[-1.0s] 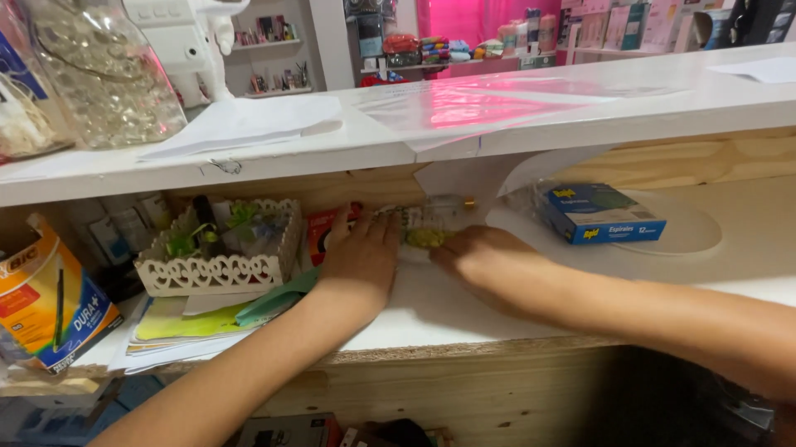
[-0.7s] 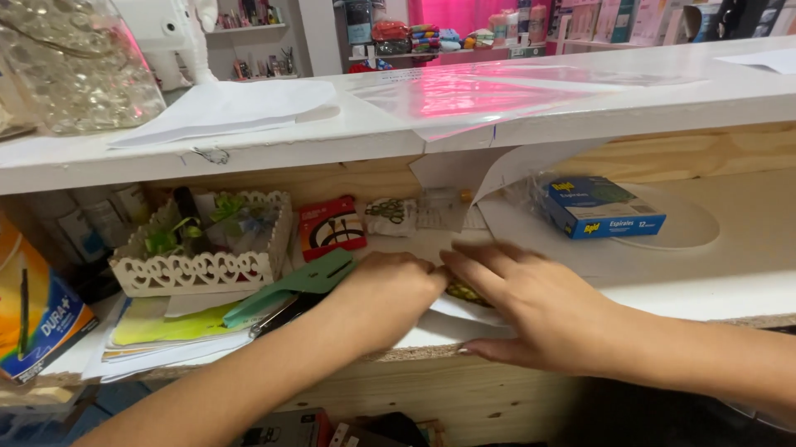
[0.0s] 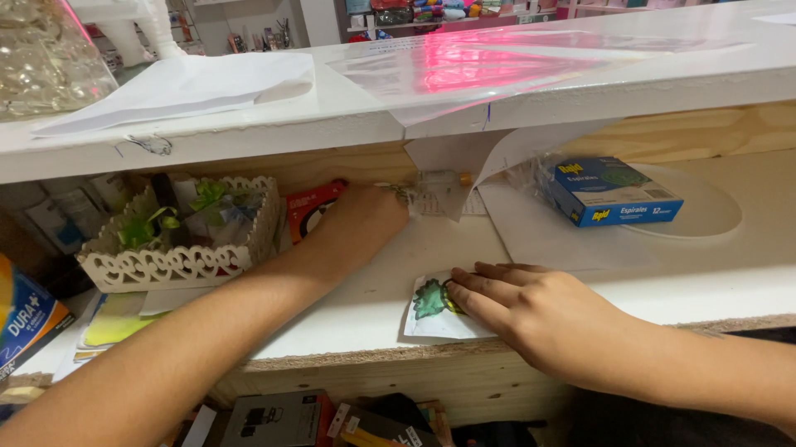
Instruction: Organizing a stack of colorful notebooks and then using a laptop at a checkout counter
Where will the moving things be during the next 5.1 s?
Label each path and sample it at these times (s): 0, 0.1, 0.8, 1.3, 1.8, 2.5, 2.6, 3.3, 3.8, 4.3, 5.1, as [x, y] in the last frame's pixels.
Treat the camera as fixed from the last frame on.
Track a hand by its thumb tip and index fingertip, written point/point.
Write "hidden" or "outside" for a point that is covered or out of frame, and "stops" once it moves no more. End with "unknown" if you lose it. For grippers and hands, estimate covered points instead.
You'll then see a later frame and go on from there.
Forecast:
white paper with yellow pineapple drawing: [445, 308] [447, 308] [488, 273] [296, 441] outside hidden hidden hidden hidden hidden hidden
white paper with green grapes drawing: [403, 196] [410, 205] [452, 341] outside hidden hidden hidden hidden hidden hidden hidden
left hand: [373, 216]/[381, 223] [382, 209]/[396, 195] [399, 391]/[429, 342] outside outside unknown
right hand: [489, 320]/[453, 290] [494, 318]/[457, 291] [498, 357]/[515, 360] outside outside outside unknown

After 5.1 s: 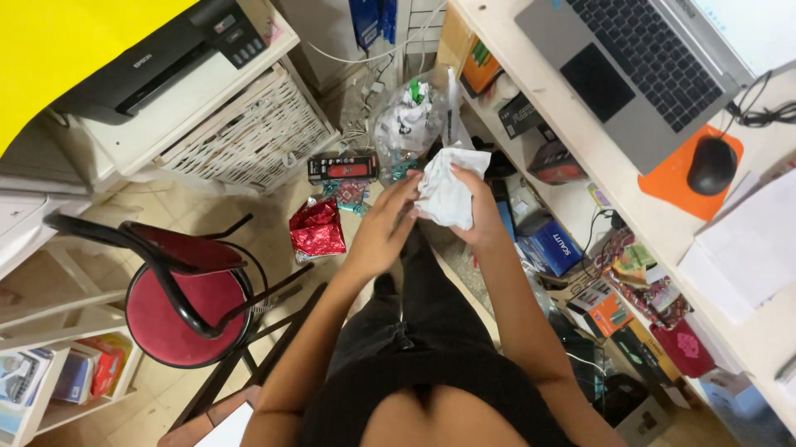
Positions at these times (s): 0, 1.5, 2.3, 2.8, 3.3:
left hand: [415, 213]/[420, 174] [388, 143]/[391, 120] [396, 144]/[394, 118] [414, 147]/[424, 106] [505, 254]/[530, 237]
right hand: [438, 162]/[433, 160] [402, 131]/[401, 117] [405, 148]/[406, 121] [428, 135]/[443, 107] [498, 269]/[551, 255]

